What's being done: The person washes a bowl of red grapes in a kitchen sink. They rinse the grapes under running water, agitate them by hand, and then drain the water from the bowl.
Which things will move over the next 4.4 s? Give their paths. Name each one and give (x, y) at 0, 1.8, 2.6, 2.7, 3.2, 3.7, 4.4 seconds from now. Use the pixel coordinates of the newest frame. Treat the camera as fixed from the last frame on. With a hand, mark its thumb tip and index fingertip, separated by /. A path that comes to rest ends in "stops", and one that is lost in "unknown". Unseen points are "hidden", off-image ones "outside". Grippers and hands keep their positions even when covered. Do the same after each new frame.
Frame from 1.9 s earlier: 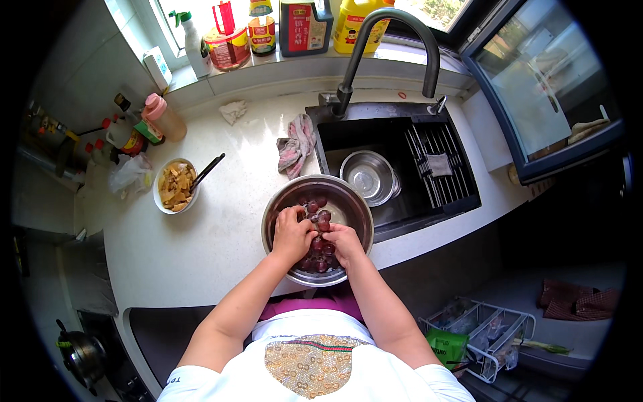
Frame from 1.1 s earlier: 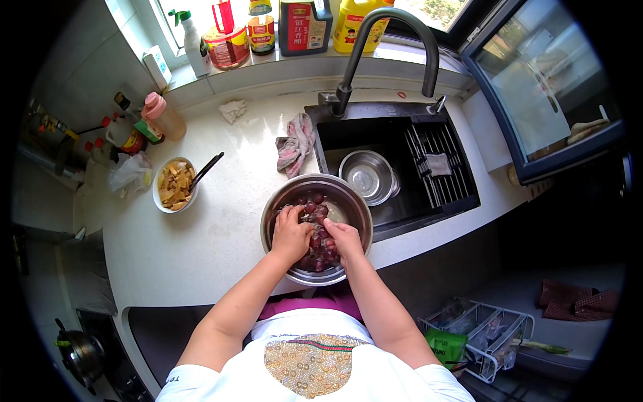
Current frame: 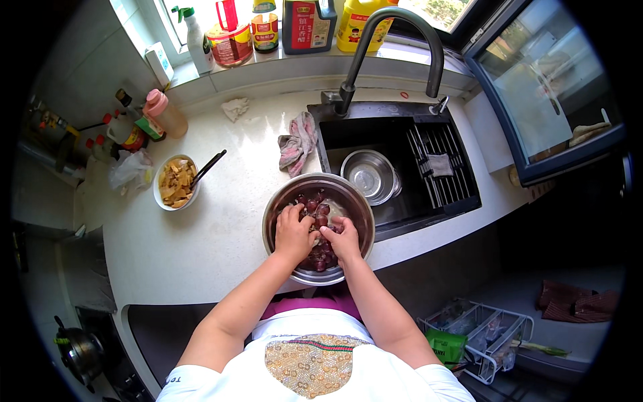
left hand: (316, 232)/(312, 225) (318, 242)/(317, 237) (317, 239)/(316, 233) (316, 239)/(316, 232) (319, 239)/(317, 234) (317, 239)/(317, 234) (314, 231)/(313, 229)
right hand: (322, 227)/(330, 219) (329, 238)/(327, 232) (330, 236)/(326, 230) (331, 236)/(326, 230) (330, 233)/(328, 229) (322, 238)/(324, 235) (327, 226)/(322, 226)

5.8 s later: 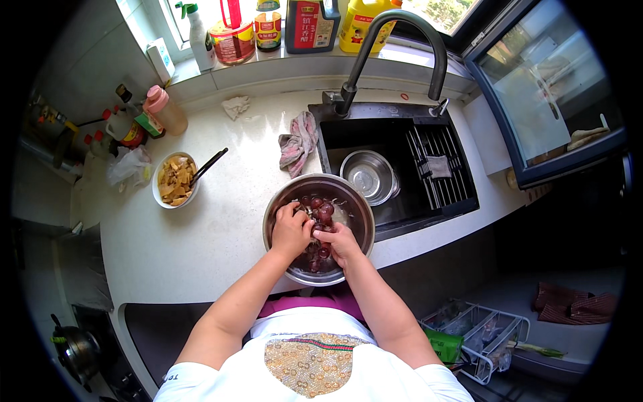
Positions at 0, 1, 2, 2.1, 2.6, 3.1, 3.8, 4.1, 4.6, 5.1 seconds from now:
left hand: (313, 224)/(306, 221) (316, 237)/(317, 233) (320, 234)/(322, 227) stops
right hand: (316, 231)/(318, 222) (324, 239)/(329, 215) (328, 237)/(337, 222) (327, 239)/(336, 224) (325, 242)/(331, 227) (325, 233)/(328, 233) (322, 230)/(326, 231) (322, 229)/(326, 230) (329, 234)/(331, 232) (330, 233)/(331, 230)

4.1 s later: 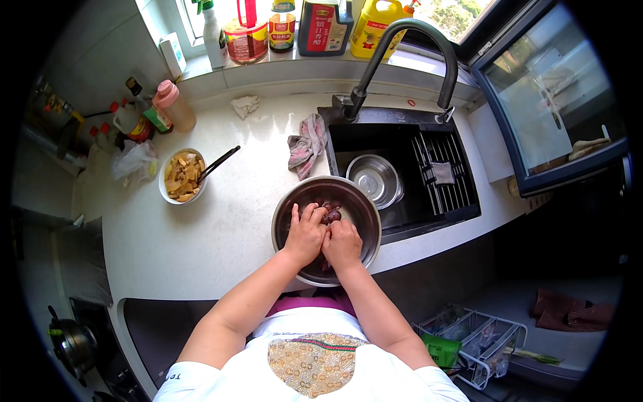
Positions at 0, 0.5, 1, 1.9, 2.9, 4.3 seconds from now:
right hand: (328, 231)/(331, 231) (334, 236)/(336, 234) (335, 235)/(336, 231) (338, 234)/(339, 233) (341, 233)/(341, 230) (336, 220)/(337, 218)

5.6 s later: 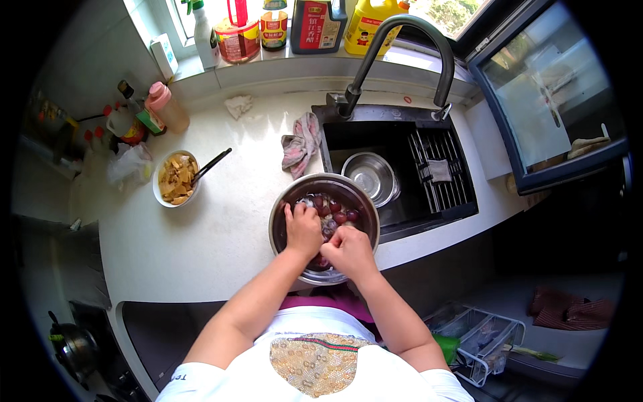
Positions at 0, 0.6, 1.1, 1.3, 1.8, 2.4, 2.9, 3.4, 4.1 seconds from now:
left hand: (319, 223)/(317, 220) (311, 226)/(305, 209) (317, 225)/(300, 208) (314, 228)/(300, 206) (312, 229)/(315, 212) (322, 240)/(322, 236) (320, 242)/(319, 238) (319, 242)/(318, 240) (325, 229)/(328, 219)
right hand: (329, 244)/(335, 244) (344, 210)/(347, 206) (326, 227)/(336, 217) (335, 225)/(344, 208) (329, 229)/(330, 228) (327, 235)/(328, 235) (330, 237)/(326, 236) (330, 227)/(329, 236) (330, 227)/(331, 218)

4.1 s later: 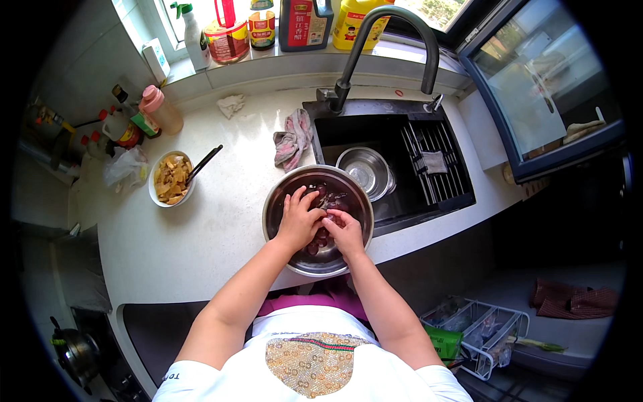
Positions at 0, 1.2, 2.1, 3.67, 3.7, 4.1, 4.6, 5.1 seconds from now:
left hand: (320, 224)/(322, 214) (323, 224)/(321, 217) (308, 226)/(302, 225) (312, 222)/(305, 222) (312, 222)/(305, 222) (313, 228)/(307, 229) (314, 227)/(307, 229) (309, 225)/(305, 221)
right hand: (324, 221)/(326, 213) (341, 209)/(333, 214) (332, 223)/(350, 207) (323, 229)/(320, 231) (324, 228)/(320, 230) (313, 231)/(315, 228) (315, 234)/(316, 229) (326, 235)/(327, 221)

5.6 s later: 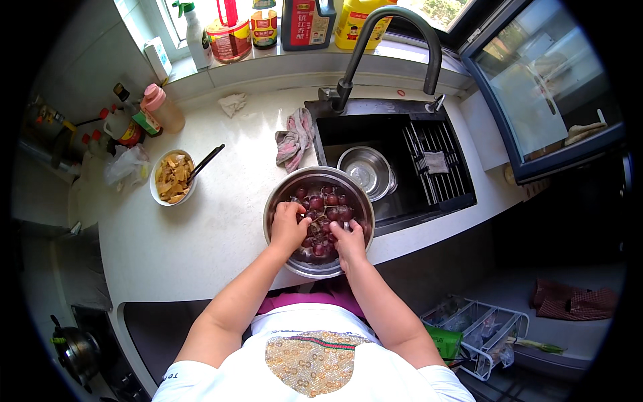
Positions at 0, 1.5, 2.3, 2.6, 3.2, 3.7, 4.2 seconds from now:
left hand: (308, 220)/(302, 213) (319, 243)/(319, 240) (308, 241)/(313, 235) (309, 239)/(312, 234) (311, 238)/(312, 238) stops
right hand: (329, 228)/(344, 218) (323, 247)/(322, 237) (326, 242)/(329, 229) (324, 232)/(325, 226) (327, 235)/(327, 234) (327, 241)/(325, 234) (328, 242)/(324, 236)

